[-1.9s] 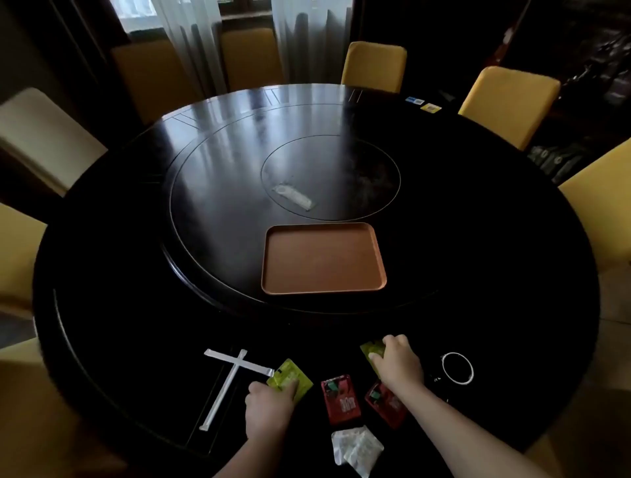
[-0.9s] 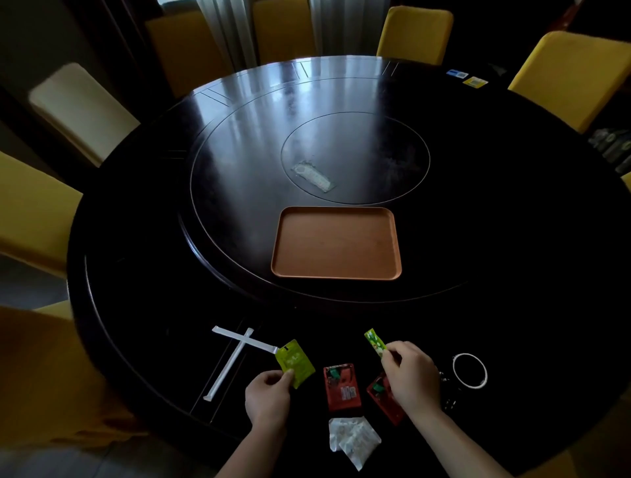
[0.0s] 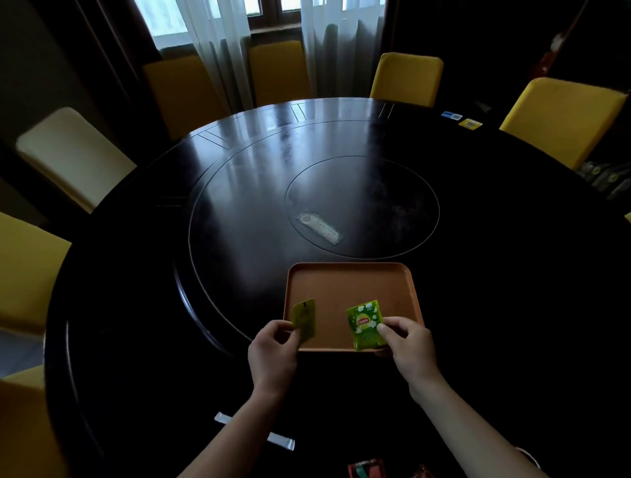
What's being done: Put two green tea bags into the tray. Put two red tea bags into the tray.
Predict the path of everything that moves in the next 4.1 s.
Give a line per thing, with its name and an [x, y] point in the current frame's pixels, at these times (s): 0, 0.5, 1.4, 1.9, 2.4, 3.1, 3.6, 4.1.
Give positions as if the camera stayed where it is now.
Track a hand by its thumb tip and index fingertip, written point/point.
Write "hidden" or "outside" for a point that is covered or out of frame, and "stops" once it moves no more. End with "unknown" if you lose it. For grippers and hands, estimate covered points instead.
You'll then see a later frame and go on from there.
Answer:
green tea bag: [304, 321] [329, 297] [319, 294] [310, 282] stops
green tea bag: [366, 325] [364, 299] [353, 295] [340, 283] [337, 280] stops
red Nescafe sachet: [367, 471] [367, 471] [367, 471] [367, 471] [367, 471] [367, 471] [367, 471] outside
red Nescafe sachet: [424, 473] [424, 473] [424, 473] [424, 473] [424, 473] [424, 473] [424, 473] outside
left hand: [302, 326]/[298, 327] [332, 317]/[324, 310] [321, 316]/[320, 302] [315, 303]/[316, 282] [315, 298]/[314, 279] [313, 301]/[314, 281] [338, 438]/[339, 423] outside/[368, 454]
right hand: [379, 323]/[378, 321] [374, 303]/[373, 298] [357, 308]/[352, 298] [343, 295]/[339, 287] [339, 295]/[337, 283] [340, 294]/[341, 281] [400, 419]/[397, 408] outside/[430, 477]

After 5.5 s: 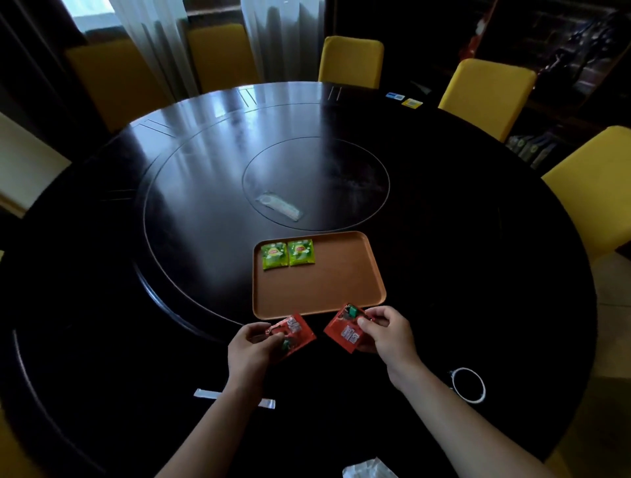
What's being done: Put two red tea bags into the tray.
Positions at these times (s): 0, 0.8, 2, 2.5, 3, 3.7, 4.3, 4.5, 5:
red Nescafe sachet: [292, 334] [282, 281] [290, 285] [290, 283] [278, 282] stops
red Nescafe sachet: [349, 327] [325, 275] [322, 282] [318, 282] [306, 281] stops
left hand: [282, 337]/[272, 329] [282, 304]/[283, 290] [294, 301]/[294, 286] [295, 297]/[291, 291] [281, 308]/[284, 292] [275, 308]/[279, 292] [276, 307]/[279, 290] [274, 303]/[276, 287] [297, 395]/[301, 383]
right hand: [360, 319]/[365, 316] [339, 292]/[331, 285] [325, 288]/[331, 278] [320, 288]/[324, 277] [308, 286]/[313, 274] [303, 284]/[310, 272] [303, 284]/[310, 271] [306, 284]/[311, 272] [359, 383]/[359, 375]

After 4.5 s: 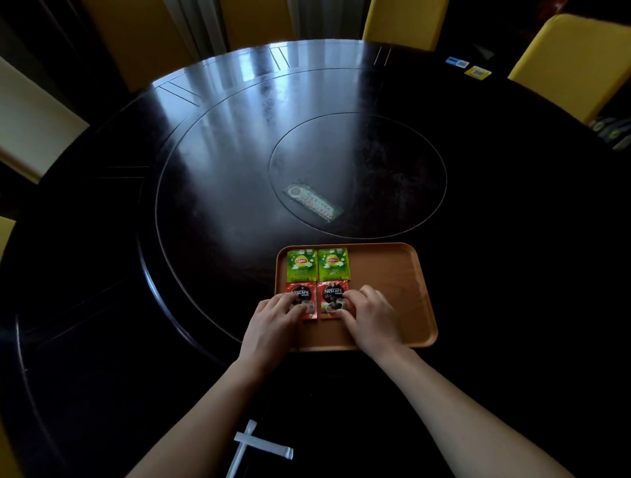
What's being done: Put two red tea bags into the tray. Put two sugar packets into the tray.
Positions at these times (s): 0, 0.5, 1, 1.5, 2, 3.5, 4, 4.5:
white and brown sugar packet: hidden outside outside outside outside [300, 333] stops
white and brown sugar packet: hidden outside outside outside outside [357, 338] [352, 337] [343, 332]
left hand: [297, 329]/[301, 308] [320, 456]/[325, 441] outside outside outside [286, 354]/[293, 341] [297, 361]/[301, 343] [300, 360]/[304, 336]
right hand: [338, 310]/[344, 294] [399, 455]/[399, 442] outside outside outside [384, 339]/[369, 330] [351, 340]/[349, 327] [350, 334]/[356, 326]

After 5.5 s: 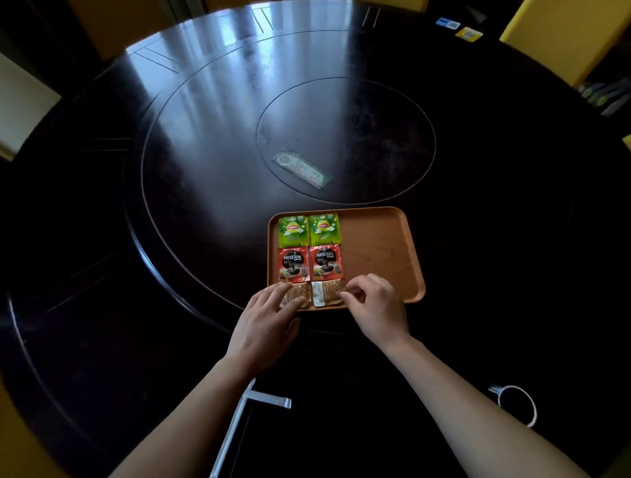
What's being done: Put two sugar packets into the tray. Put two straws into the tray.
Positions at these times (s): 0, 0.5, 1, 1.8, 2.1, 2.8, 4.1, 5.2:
paper-wrapped straw: [232, 432] [232, 432] [233, 429] [216, 407] [217, 389] [320, 313] [368, 265] [367, 264]
paper-wrapped straw: [256, 396] [256, 396] [240, 397] [254, 381] [264, 375] [384, 283] [392, 261] [390, 260]
left hand: [293, 322]/[298, 298] [235, 422]/[228, 423] [233, 442]/[225, 442] [214, 424]/[213, 432] [213, 403]/[211, 410] [320, 318]/[322, 316] [282, 275]/[276, 268] [373, 277]/[366, 241]
right hand: [341, 296]/[349, 294] [350, 391]/[351, 393] [262, 399]/[265, 389] [279, 402]/[282, 405] [283, 402]/[284, 408] [388, 309]/[394, 316] [419, 269]/[423, 266] [390, 268]/[389, 257]

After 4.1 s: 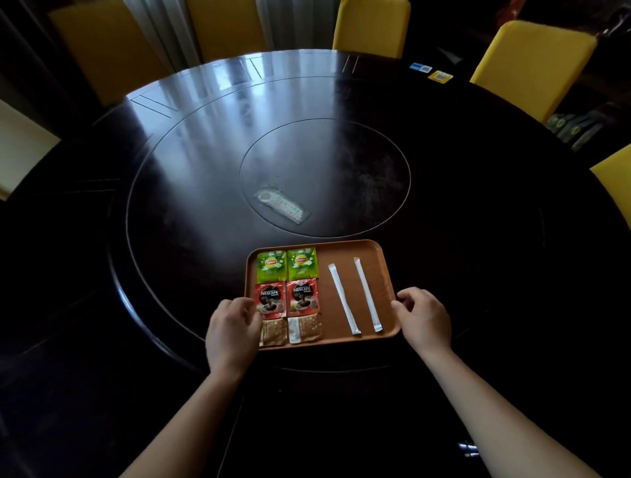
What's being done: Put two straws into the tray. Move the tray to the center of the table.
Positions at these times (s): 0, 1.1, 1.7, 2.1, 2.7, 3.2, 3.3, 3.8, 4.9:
green tea bag: [272, 266] [272, 266] [272, 266] [272, 266] [272, 266] [271, 257] [270, 245] [282, 200] [283, 188]
green tea bag: [303, 263] [303, 263] [303, 263] [303, 263] [303, 263] [301, 255] [301, 243] [308, 200] [307, 187]
red Nescafe sachet: [271, 300] [271, 300] [271, 300] [271, 300] [271, 300] [268, 291] [267, 277] [279, 224] [281, 210]
red Nescafe sachet: [303, 297] [303, 297] [303, 297] [303, 297] [303, 297] [301, 288] [300, 274] [307, 223] [306, 209]
white and brown sugar packet: [273, 332] [273, 332] [273, 332] [273, 332] [273, 332] [266, 323] [266, 308] [276, 246] [279, 231]
white and brown sugar packet: [305, 329] [305, 329] [305, 329] [305, 329] [305, 329] [302, 321] [301, 305] [307, 246] [307, 231]
paper-wrapped straw: [344, 299] [344, 297] [343, 296] [342, 294] [343, 293] [342, 286] [340, 273] [341, 225] [338, 210]
paper-wrapped straw: [368, 294] [367, 293] [363, 294] [363, 293] [363, 294] [364, 288] [363, 275] [360, 228] [356, 211]
brown rectangular tray: [321, 294] [321, 294] [321, 294] [321, 294] [320, 294] [318, 285] [317, 272] [320, 220] [320, 205]
left hand: [256, 312]/[251, 304] [350, 311]/[342, 274] [350, 311]/[343, 277] [348, 310]/[344, 278] [253, 301]/[242, 297] [247, 291]/[251, 293] [247, 279]/[250, 281] [261, 224]/[263, 227] [282, 247]/[269, 223]
right hand: [394, 301]/[398, 299] [366, 301]/[365, 290] [362, 303]/[363, 285] [363, 301]/[364, 285] [394, 298]/[400, 299] [391, 289]/[393, 294] [389, 278]/[392, 283] [384, 229]/[387, 234] [359, 241]/[377, 226]

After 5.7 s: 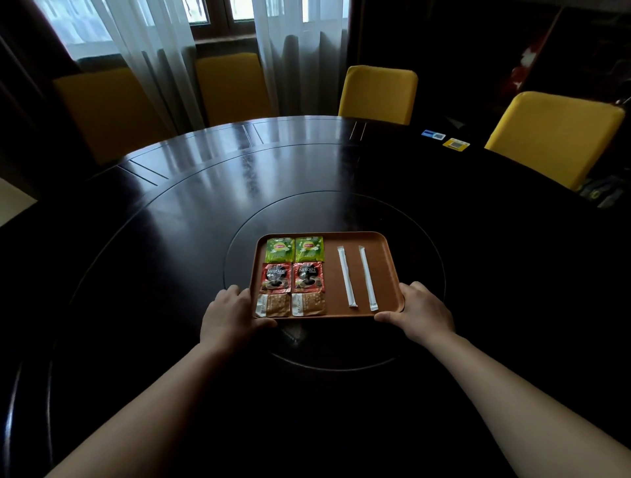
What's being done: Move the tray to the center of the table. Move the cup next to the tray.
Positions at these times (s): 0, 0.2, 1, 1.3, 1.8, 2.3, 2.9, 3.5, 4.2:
green tea bag: [280, 250] [280, 241] [281, 230] stops
green tea bag: [310, 249] [309, 240] [308, 229] stops
red Nescafe sachet: [277, 278] [277, 267] [278, 253] stops
red Nescafe sachet: [309, 277] [308, 266] [307, 252] stops
white and brown sugar packet: [273, 305] [274, 292] [275, 277] stops
white and brown sugar packet: [309, 304] [308, 292] [307, 276] stops
paper-wrapped straw: [347, 277] [345, 267] [343, 253] stops
paper-wrapped straw: [368, 279] [365, 269] [362, 254] stops
brown rectangular tray: [326, 275] [325, 264] [323, 251] [322, 250] [321, 259] stops
left hand: [276, 321]/[255, 297] [277, 308]/[254, 289] [276, 291]/[254, 274] [277, 291]/[245, 265] outside/[356, 447] outside stops
right hand: [373, 314]/[394, 298] [370, 301]/[390, 284] [368, 285]/[383, 270] [370, 284]/[389, 271] [429, 423]/[436, 407] outside outside outside outside

